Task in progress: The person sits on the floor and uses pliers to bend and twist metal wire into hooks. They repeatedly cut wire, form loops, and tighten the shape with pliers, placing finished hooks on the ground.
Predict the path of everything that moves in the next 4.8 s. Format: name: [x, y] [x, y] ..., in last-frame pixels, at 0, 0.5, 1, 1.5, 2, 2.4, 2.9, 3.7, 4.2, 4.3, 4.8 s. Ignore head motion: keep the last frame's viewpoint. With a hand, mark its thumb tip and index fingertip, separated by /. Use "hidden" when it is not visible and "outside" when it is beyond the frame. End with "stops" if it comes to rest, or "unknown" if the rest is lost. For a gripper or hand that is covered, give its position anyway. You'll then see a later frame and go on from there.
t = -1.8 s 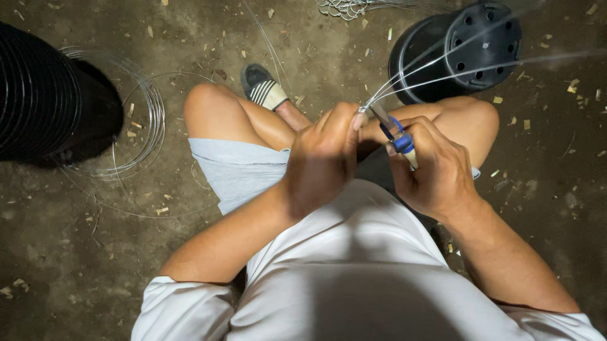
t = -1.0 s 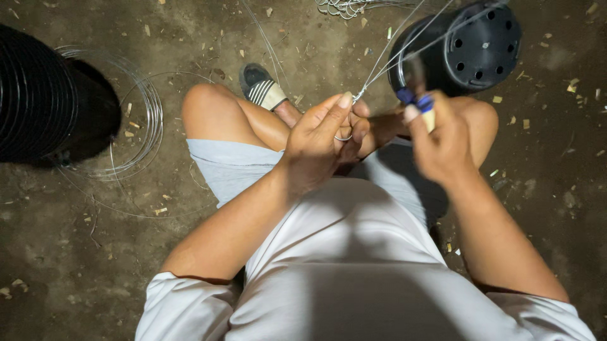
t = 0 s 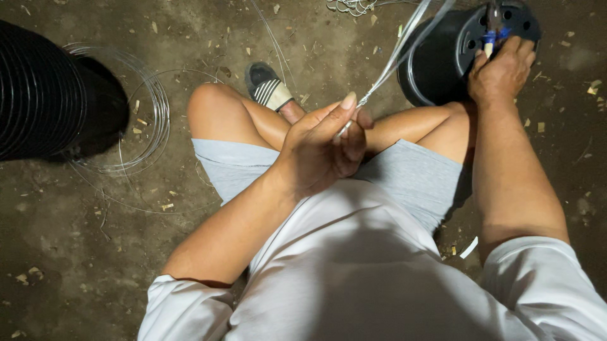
wire hook with long strands: [372, 91] [367, 111] [312, 90] [284, 86] [268, 59] [268, 50] [273, 48] [269, 55] [266, 49] [253, 42] [159, 41]
left hand: [344, 96]/[368, 124] [345, 108]/[353, 142] [250, 79]/[276, 95] [216, 48]/[231, 87] outside/[187, 19] outside outside outside outside outside [126, 13]/[149, 54]
right hand: [484, 57]/[505, 47] [393, 104]/[393, 89] [330, 93]/[326, 86] [323, 100]/[323, 100] [388, 108]/[379, 98] [418, 140]/[407, 128] [431, 152]/[422, 143] [439, 163]/[427, 157] [457, 162]/[452, 155] [464, 144]/[464, 138] [454, 106]/[458, 77]

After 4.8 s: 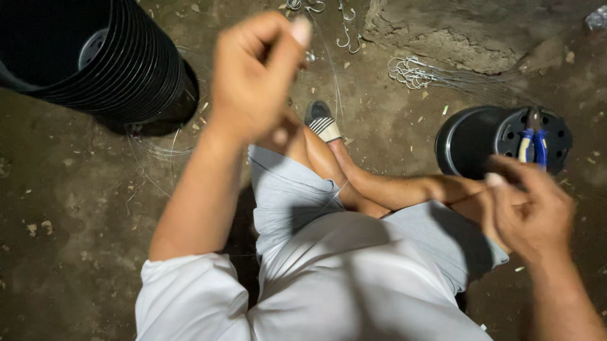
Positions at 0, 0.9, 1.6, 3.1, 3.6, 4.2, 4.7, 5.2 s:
wire hook with long strands: [309, 57] [389, 132] [362, 123] hidden hidden hidden hidden hidden
wire hook with long strands: [329, 62] [329, 62] [329, 62] [321, 23] [319, 13] [349, 57] [357, 61] [348, 72]
left hand: [303, 33]/[295, 63] [390, 187]/[392, 177] [362, 124]/[363, 121] [298, 91]/[292, 88] [299, 93]/[290, 92] [298, 98]/[288, 89] [297, 81]/[280, 76] [321, 49]/[328, 16]
right hand: [493, 178]/[500, 157] [396, 158]/[391, 159] [385, 157]/[381, 155] [339, 96]/[352, 95] [348, 93]/[356, 92] [381, 110]/[377, 110] [421, 193]/[413, 187] [420, 201]/[414, 195]

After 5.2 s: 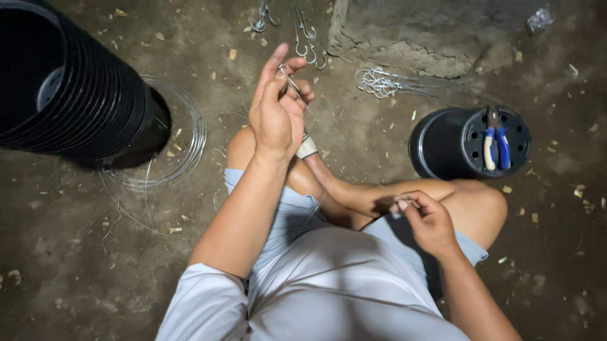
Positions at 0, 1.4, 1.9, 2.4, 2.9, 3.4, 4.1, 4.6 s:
wire hook with long strands: [299, 93] [422, 143] [436, 152] [439, 141] [440, 147] [453, 143] [307, 108] [322, 118]
single thin wire piece: [316, 208] hidden hidden hidden hidden hidden [306, 210] [338, 181]
left hand: [282, 73]/[284, 43] [415, 150]/[427, 141] [427, 159]/[435, 148] [424, 150]/[425, 142] [434, 159]/[444, 152] [438, 153]/[443, 143] [302, 118]/[302, 112] [315, 126]/[315, 119]
right hand: [401, 205]/[395, 200] [482, 121]/[465, 120] [489, 114]/[469, 121] [504, 129]/[491, 130] [509, 134]/[489, 135] [528, 126]/[505, 133] [305, 216]/[308, 222] [339, 181]/[330, 190]

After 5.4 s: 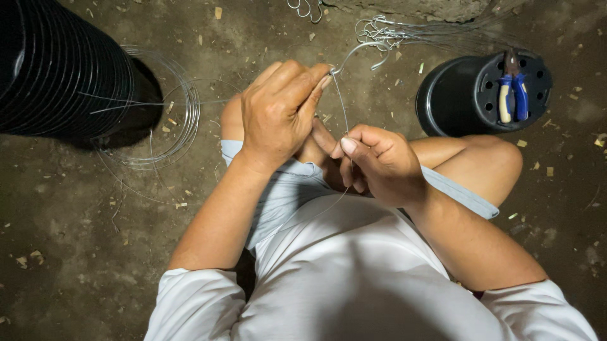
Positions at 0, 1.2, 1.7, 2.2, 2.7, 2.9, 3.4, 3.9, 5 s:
wire hook with long strands: [335, 71] [362, 112] [364, 118] [375, 125] [385, 128] [389, 133] [394, 138] [381, 115] [372, 119]
single thin wire piece: [348, 140] [362, 124] [365, 124] [371, 128] [384, 117] [392, 136] [397, 140] [378, 120] [376, 118]
left hand: [329, 80]/[326, 68] [351, 123]/[357, 103] [349, 130]/[361, 109] [363, 134]/[368, 118] [381, 139]/[381, 126] [381, 144]/[383, 136] [383, 141]/[395, 146] [373, 124]/[375, 119] [365, 128]/[368, 118]
right hand: [348, 143]/[340, 158] [370, 126]/[360, 128] [372, 125]/[364, 133] [374, 136]/[383, 116] [393, 128]/[392, 125] [406, 124]/[397, 127] [413, 129]/[401, 130] [382, 132]/[381, 103] [400, 135]/[398, 125]

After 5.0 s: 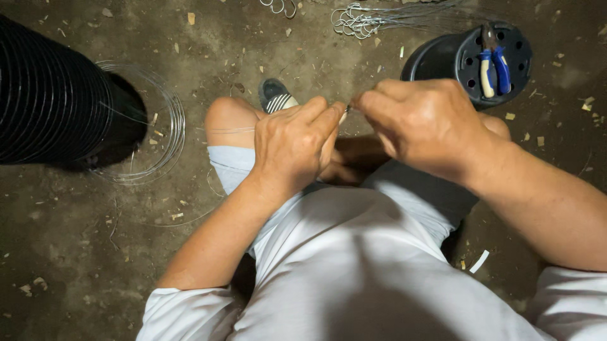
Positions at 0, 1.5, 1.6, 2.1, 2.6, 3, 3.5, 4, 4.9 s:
wire hook with long strands: [345, 108] [348, 108] [347, 111] [359, 131] [340, 109] [346, 109] [360, 133] [344, 111] [359, 129]
single thin wire piece: [349, 107] [357, 120] [357, 119] [353, 114] [346, 127] [353, 124] [355, 120] [348, 127] [350, 118]
left hand: [339, 118]/[341, 108] [337, 121]/[341, 108] [338, 124]/[342, 110] [343, 141]/[352, 133] [332, 119]/[332, 108] [335, 124]/[340, 110] [342, 144]/[351, 131] [332, 124]/[336, 114] [344, 136]/[353, 125]
right hand: [375, 121]/[372, 112] [378, 128]/[387, 131] [386, 127]/[390, 125] [363, 84]/[358, 75] [367, 147]/[362, 139] [369, 133]/[379, 134] [365, 105]/[361, 99] [365, 142]/[363, 140] [354, 100]/[354, 91]

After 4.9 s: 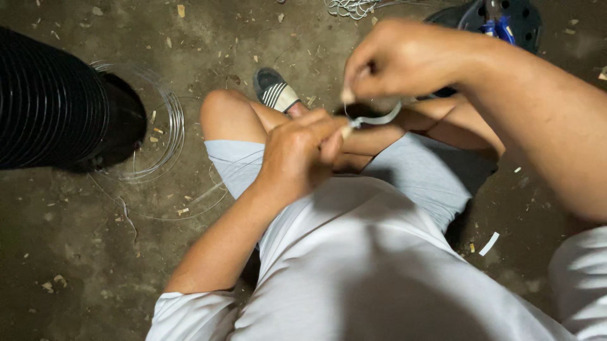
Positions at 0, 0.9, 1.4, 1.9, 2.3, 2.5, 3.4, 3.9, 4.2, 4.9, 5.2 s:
blue and cream handled pliers: [496, 23] [496, 23] [496, 23] [496, 23] [496, 23] [496, 23] [496, 23] [512, 15] [505, 19] [328, 67] [303, 89]
wire hook with long strands: [357, 123] [373, 60] [336, 41] [326, 91] [332, 131] [305, 118] [166, 162] [166, 139] [158, 113] [205, 64] [242, 67]
left hand: [341, 131]/[350, 120] [309, 126]/[321, 128] [271, 118]/[281, 119] [304, 124]/[309, 127] [323, 148]/[322, 143] [294, 161]/[280, 140] [209, 151]/[223, 132] [258, 128]/[266, 112] [275, 120]/[283, 104] [282, 122]/[302, 110] [289, 132]/[314, 127]
right hand: [351, 93]/[352, 85] outside/[442, 0] outside [407, 30]/[406, 14] [334, 134]/[329, 129] [323, 114]/[319, 112] [303, 138]/[294, 125] [514, 31]/[551, 6] [497, 50]/[534, 23] [364, 75]/[353, 67] [343, 91]/[324, 88]

